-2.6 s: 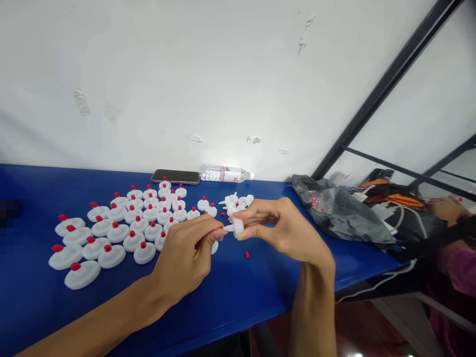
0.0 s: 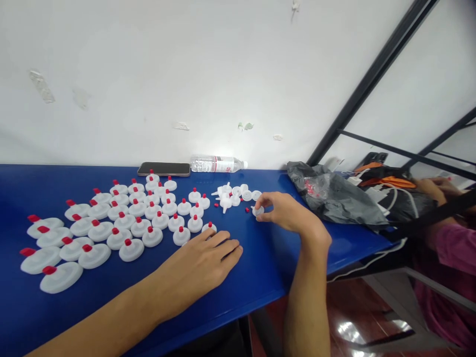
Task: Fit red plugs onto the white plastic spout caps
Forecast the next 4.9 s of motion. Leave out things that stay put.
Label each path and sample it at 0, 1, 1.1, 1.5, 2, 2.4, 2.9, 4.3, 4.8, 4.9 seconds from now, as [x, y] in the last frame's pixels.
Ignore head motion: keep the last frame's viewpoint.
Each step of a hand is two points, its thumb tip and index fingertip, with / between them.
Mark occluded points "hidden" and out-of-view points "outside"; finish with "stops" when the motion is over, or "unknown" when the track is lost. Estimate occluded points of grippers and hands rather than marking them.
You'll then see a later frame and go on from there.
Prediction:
white plastic spout cap: [257, 210] [257, 211] [259, 214] [246, 204] [236, 239] [238, 240] [220, 216] [229, 223] [223, 217] [222, 224]
small red plug: hidden hidden hidden hidden hidden hidden hidden [215, 228] [211, 214] [212, 217]
left hand: [226, 261]/[241, 252] [223, 255]/[236, 255] [223, 254]/[235, 254] [214, 223]/[222, 220] [220, 225]/[229, 227] [220, 232]/[229, 233] [203, 212]/[211, 208] [211, 226]/[205, 241] [213, 217]/[219, 215] [215, 220]/[218, 221]
right hand: [258, 217]/[255, 212] [256, 215]/[254, 210] [259, 218]/[256, 214] [243, 205]/[243, 202] [233, 255]/[229, 242] [235, 251]/[228, 239] [215, 231]/[211, 206] [227, 238]/[215, 216] [225, 224]/[214, 214] [230, 213]/[221, 208]

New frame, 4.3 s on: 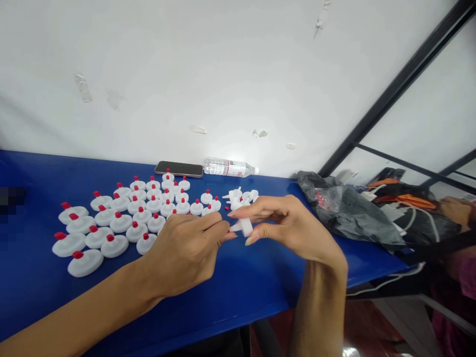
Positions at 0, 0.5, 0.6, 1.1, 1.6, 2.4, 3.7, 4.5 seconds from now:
white plastic spout cap: [245, 226] [237, 220] [236, 226] [220, 225] [206, 223] [214, 228] hidden hidden
small red plug: [230, 230] [227, 216] [227, 219] hidden hidden hidden hidden hidden
white plastic spout cap: [268, 201] [268, 201] [268, 201] [268, 201] [268, 201] [268, 203] [272, 216] [261, 215]
left hand: [228, 228]/[220, 241] [230, 220]/[234, 218] [231, 223]/[233, 223] [229, 248]/[230, 254] [232, 251]/[240, 249] [234, 256]/[242, 250] [230, 248]/[235, 247] [230, 249]/[237, 248]
right hand: [244, 241]/[233, 219] [242, 227]/[231, 216] [247, 216]/[236, 211] [267, 209]/[260, 198] [264, 214]/[261, 199] [267, 212]/[262, 201] [272, 215]/[265, 214] [260, 216]/[254, 214]

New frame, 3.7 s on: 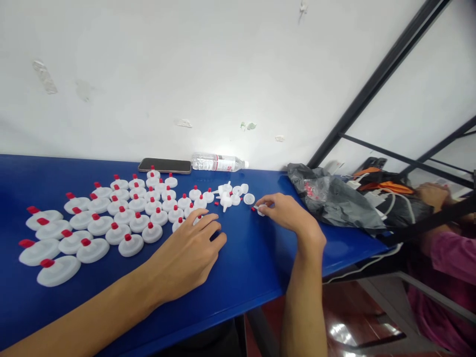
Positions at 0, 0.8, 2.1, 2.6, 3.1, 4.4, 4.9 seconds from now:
white plastic spout cap: [262, 209] [250, 209] [234, 239] [234, 245] [236, 246] [229, 206] [219, 209]
small red plug: [254, 209] [254, 209] hidden hidden hidden [213, 211] [207, 214]
left hand: [218, 244]/[224, 242] [219, 245]/[226, 243] [224, 242]/[224, 246] [228, 250]/[229, 250] [226, 247]/[226, 251] [218, 211]/[220, 214] [204, 212]/[203, 237]
right hand: [262, 208]/[256, 208] [250, 210]/[244, 209] [232, 251]/[230, 244] [235, 263]/[230, 237] [237, 252]/[234, 236] [226, 219]/[227, 206] [216, 224]/[204, 199]

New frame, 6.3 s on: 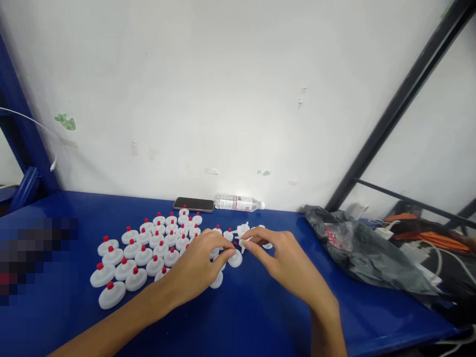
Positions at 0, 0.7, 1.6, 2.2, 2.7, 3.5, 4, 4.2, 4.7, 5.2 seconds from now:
white plastic spout cap: [235, 259] [218, 257] hidden hidden hidden hidden hidden hidden hidden hidden
white plastic spout cap: hidden [251, 242] [255, 242] [258, 243] [259, 250] [251, 267] [252, 269] [255, 267] [249, 255] [249, 253]
small red plug: hidden hidden [253, 253] [253, 253] [253, 253] hidden hidden hidden [240, 254] [241, 255]
left hand: [234, 247]/[236, 256] [217, 251]/[222, 255] [222, 263]/[225, 268] [235, 282]/[244, 281] [230, 284]/[244, 280] [232, 281]/[246, 280] [235, 281]/[240, 284] [236, 277]/[238, 282] [231, 254]/[238, 253] [236, 257]/[239, 257]
right hand: [246, 243]/[240, 245] [252, 251]/[242, 238] [247, 253]/[238, 255] [266, 247]/[258, 248] [265, 254]/[255, 249] [256, 272]/[245, 268] [253, 280]/[247, 265] [253, 281]/[253, 269] [245, 266]/[241, 251] [245, 263]/[240, 244]

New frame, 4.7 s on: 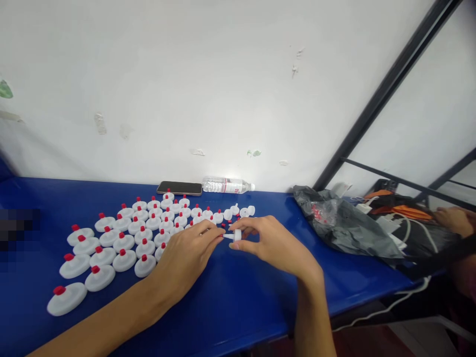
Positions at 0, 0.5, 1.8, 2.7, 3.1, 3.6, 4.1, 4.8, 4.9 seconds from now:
white plastic spout cap: [237, 235] [236, 233] [234, 247] hidden hidden hidden hidden hidden hidden
small red plug: [223, 236] [224, 236] [222, 248] hidden hidden hidden hidden hidden hidden
white plastic spout cap: [236, 228] [236, 228] [236, 228] [236, 228] [239, 233] [248, 241] [248, 241] [246, 236] [248, 232]
left hand: [218, 236]/[225, 235] [223, 238]/[226, 238] [226, 249]/[225, 257] [221, 249]/[222, 251] [205, 248]/[218, 250] [220, 238]/[228, 230] [221, 234]/[227, 233] [222, 237]/[229, 234] [230, 235]/[234, 234]
right hand: [232, 246]/[228, 232] [232, 244]/[227, 225] [230, 259]/[225, 247] [240, 243]/[227, 228] [243, 241]/[233, 232] [246, 244]/[243, 240] [246, 244]/[242, 241] [246, 242]/[242, 236] [246, 238]/[241, 231]

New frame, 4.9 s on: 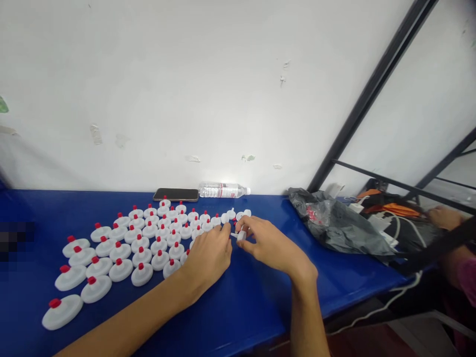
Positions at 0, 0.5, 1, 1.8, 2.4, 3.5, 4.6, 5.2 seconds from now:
white plastic spout cap: [241, 236] [240, 220] [238, 222] [235, 228] [240, 236] [223, 240] hidden hidden
small red plug: hidden [230, 223] [229, 224] [229, 231] hidden [227, 236] hidden hidden
left hand: [226, 240]/[230, 239] [235, 221]/[228, 232] [231, 219]/[230, 231] [235, 224]/[227, 243] [236, 225]/[231, 248] [248, 261]/[247, 268] [219, 229]/[211, 218] [225, 229]/[231, 223]
right hand: [242, 242]/[237, 235] [241, 222]/[233, 216] [241, 221]/[232, 215] [235, 233]/[229, 220] [237, 238]/[232, 232] [250, 224]/[242, 226] [250, 226]/[240, 228] [247, 228]/[238, 229]

